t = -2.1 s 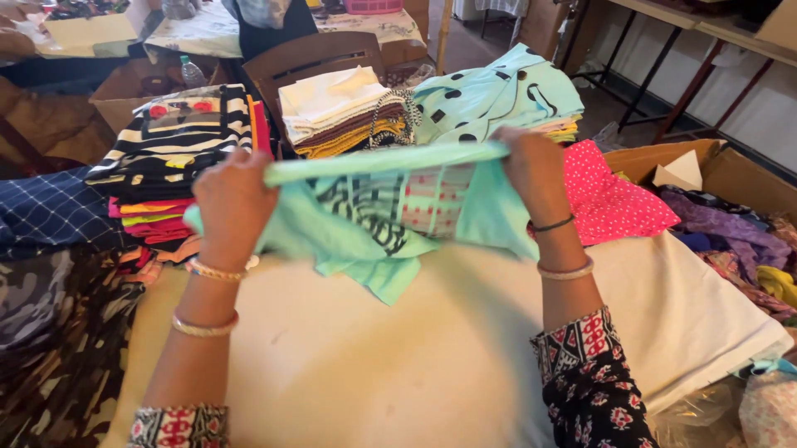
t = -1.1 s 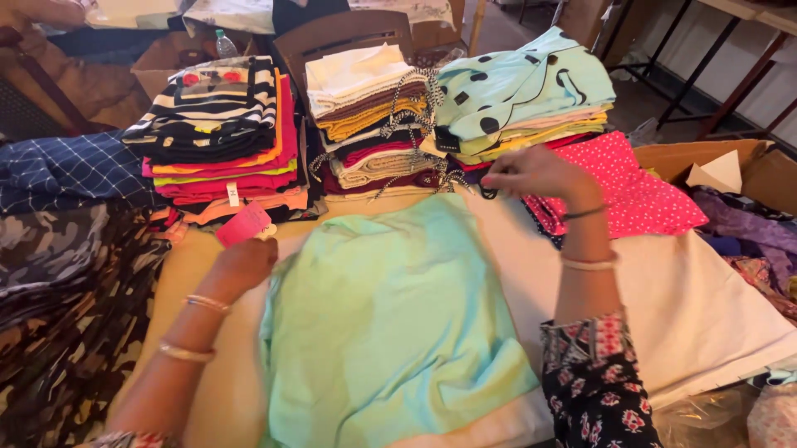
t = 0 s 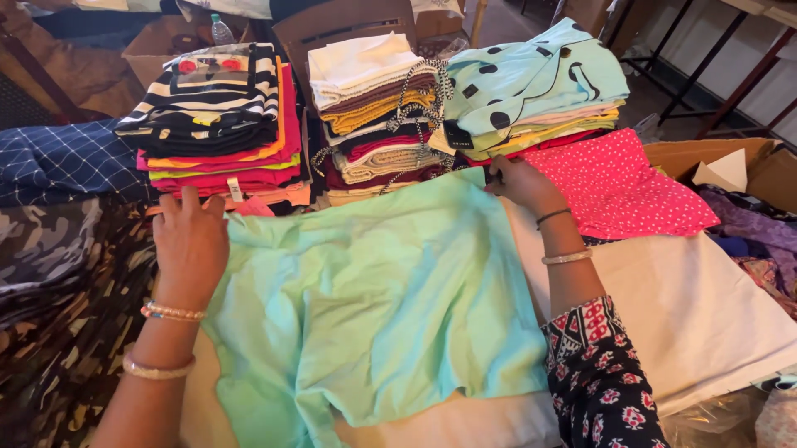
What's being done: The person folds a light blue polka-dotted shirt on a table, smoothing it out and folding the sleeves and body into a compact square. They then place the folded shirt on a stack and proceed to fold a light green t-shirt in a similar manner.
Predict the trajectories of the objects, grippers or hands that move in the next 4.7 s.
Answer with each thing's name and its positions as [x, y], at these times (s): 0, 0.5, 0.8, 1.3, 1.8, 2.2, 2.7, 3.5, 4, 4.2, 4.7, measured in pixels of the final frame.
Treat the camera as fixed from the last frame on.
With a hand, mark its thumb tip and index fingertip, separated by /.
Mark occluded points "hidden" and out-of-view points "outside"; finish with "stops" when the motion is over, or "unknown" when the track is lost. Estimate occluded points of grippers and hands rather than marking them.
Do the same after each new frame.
light green t-shirt: [380, 305] [374, 309] [374, 314] [382, 311] [399, 344] [389, 342] [388, 321] [386, 322] [377, 322] stops
left hand: [224, 225]/[217, 207] [252, 375]/[243, 338] [273, 423]/[257, 373] [217, 411]/[232, 380] [218, 354]/[207, 329] [267, 258]/[269, 225] [255, 201]/[246, 194] [249, 249]/[226, 236] [236, 250]/[218, 241] [233, 262]/[205, 247] [237, 421]/[190, 395]
right hand: [487, 190]/[493, 172] [528, 304]/[534, 275] [524, 354]/[519, 324] [592, 328]/[580, 316] [576, 313]/[569, 287] [488, 223]/[494, 196] [498, 181]/[498, 170] [510, 239]/[520, 218] [559, 286]/[551, 263] [565, 295]/[566, 277] [583, 343]/[586, 322]

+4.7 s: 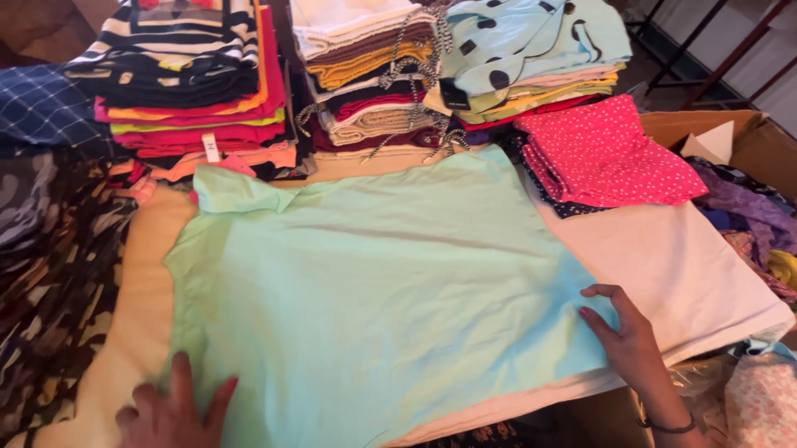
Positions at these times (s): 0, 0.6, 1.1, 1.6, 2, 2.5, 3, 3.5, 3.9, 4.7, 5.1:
light green t-shirt: [374, 292] [375, 293] [380, 297] [373, 291] [392, 289] [391, 275] [405, 276] [386, 295] [389, 296] [389, 299] [397, 301]
left hand: [228, 382]/[179, 356] [180, 416]/[174, 377] [344, 287]/[344, 237] [333, 265]/[326, 219] [299, 236]/[280, 197] [300, 235]/[278, 195] [286, 225]/[252, 197] [259, 226]/[226, 200] [247, 224]/[224, 215] [202, 227]/[197, 217] [323, 333]/[315, 278]
right hand: [581, 314]/[585, 294] [594, 314]/[595, 300] [398, 303]/[379, 259] [477, 169]/[481, 148] [499, 151]/[501, 144] [427, 199]/[417, 185] [496, 171]/[494, 147] [419, 207]/[408, 186] [470, 182]/[469, 151] [506, 205]/[506, 178] [474, 306]/[464, 260]

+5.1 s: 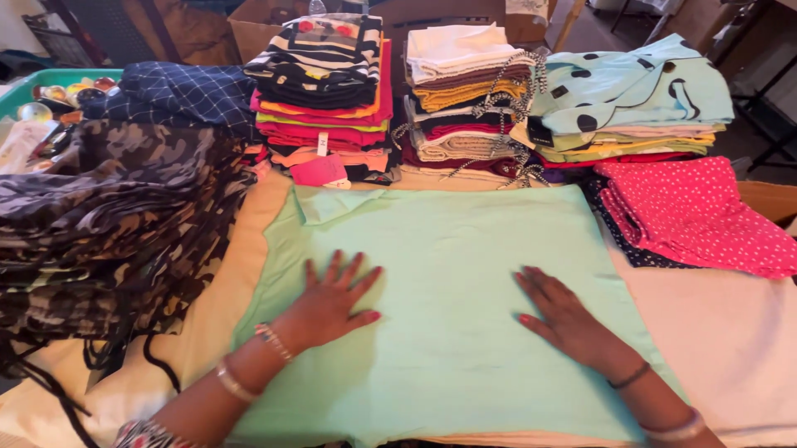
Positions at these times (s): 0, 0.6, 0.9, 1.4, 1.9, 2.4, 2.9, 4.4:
light green t-shirt: [446, 305] [445, 306] [445, 304] [441, 305] [438, 299] [449, 303] [459, 307] [440, 278]
left hand: [378, 318]/[377, 270] [297, 347]/[277, 293] [268, 351]/[243, 304] [258, 439]/[245, 381] [230, 411]/[247, 393] [239, 404]/[267, 396] [266, 415]/[288, 396] [277, 328]/[295, 297]
right hand: [520, 323]/[515, 277] [635, 366]/[650, 322] [657, 371]/[675, 334] [678, 414]/[688, 378] [697, 418]/[685, 396] [698, 406]/[680, 398] [706, 415]/[687, 403] [629, 304]/[619, 293]

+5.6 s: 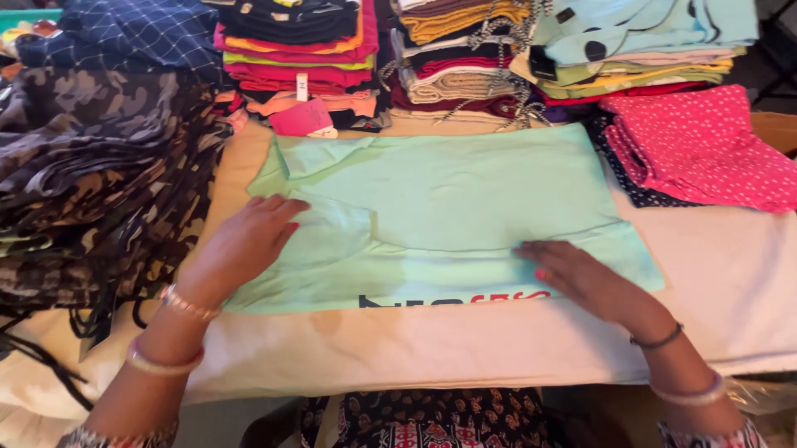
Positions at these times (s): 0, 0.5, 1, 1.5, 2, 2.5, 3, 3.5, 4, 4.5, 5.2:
light green t-shirt: [436, 221] [428, 221] [431, 220] [441, 224] [427, 223] [430, 221] [426, 225] [424, 222] [423, 224] [419, 222] [439, 241]
left hand: [295, 229]/[305, 207] [331, 215]/[323, 199] [327, 212]/[324, 186] [396, 297]/[422, 245] [353, 281]/[378, 235] [311, 208]/[307, 190] [298, 191]/[291, 172] [294, 202]/[289, 191] [323, 174]/[316, 149] [298, 120]/[297, 113] [278, 181]/[282, 179]
right hand: [541, 274]/[525, 244] [566, 250]/[575, 238] [571, 236]/[575, 223] [547, 287]/[545, 241] [598, 247]/[605, 221] [532, 203]/[532, 186] [537, 166]/[540, 143] [542, 157]/[554, 135] [567, 160]/[554, 133] [553, 154]/[556, 129] [586, 192]/[594, 174]

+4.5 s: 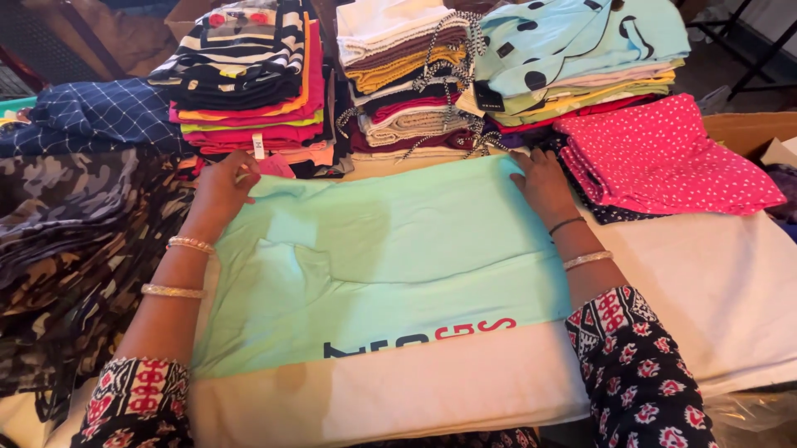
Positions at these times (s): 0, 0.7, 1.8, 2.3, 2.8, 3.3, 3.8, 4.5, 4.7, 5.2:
light green t-shirt: [389, 261] [403, 281] [393, 288] [401, 277] [397, 283] [394, 287] [390, 284] [387, 281] [384, 281] [397, 280]
left hand: [256, 178]/[254, 172] [232, 244]/[237, 241] [248, 284]/[246, 295] [235, 245]/[243, 226] [233, 253]/[226, 235] [214, 235]/[217, 225] [288, 263]/[283, 228] [283, 263]/[281, 227] [282, 263]/[280, 226] [315, 289]/[330, 273]
right hand: [515, 177]/[513, 153] [548, 213]/[554, 194] [530, 211]/[532, 188] [535, 246]/[537, 223] [550, 239]/[552, 220] [543, 245]/[546, 219] [522, 251]/[532, 227] [553, 253]/[553, 233] [557, 233]/[560, 226] [574, 227]/[571, 219]

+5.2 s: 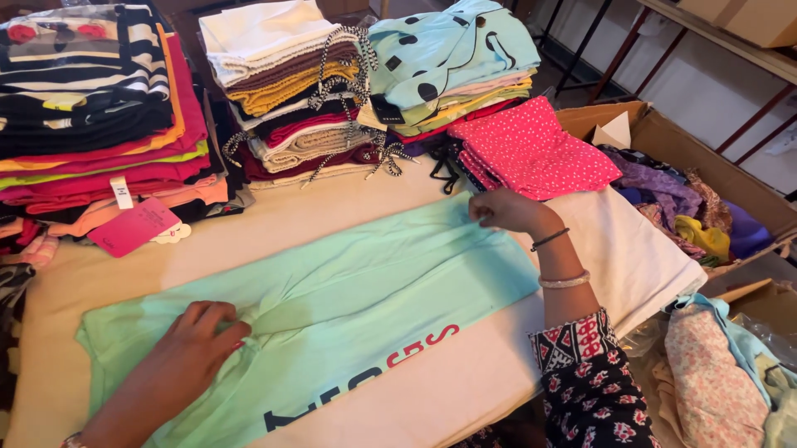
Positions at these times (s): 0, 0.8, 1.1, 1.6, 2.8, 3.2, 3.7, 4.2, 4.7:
light green t-shirt: [330, 317] [324, 319] [327, 323] [325, 327] [330, 318] [333, 323] [335, 316] [352, 316] [353, 317]
left hand: [238, 354]/[252, 331] [236, 355]/[246, 302] [240, 370]/[242, 302] [238, 379]/[245, 313] [363, 293]/[361, 276] [379, 281]/[376, 275] [372, 280]/[383, 247] [381, 293]/[389, 268] [386, 279]/[382, 273]
right hand: [482, 225]/[478, 219] [446, 205]/[446, 193] [457, 200]/[450, 194] [381, 257]/[364, 231] [435, 218]/[438, 212] [435, 222]/[435, 215] [426, 257]/[426, 265] [417, 253]/[420, 259] [422, 255]/[403, 234]

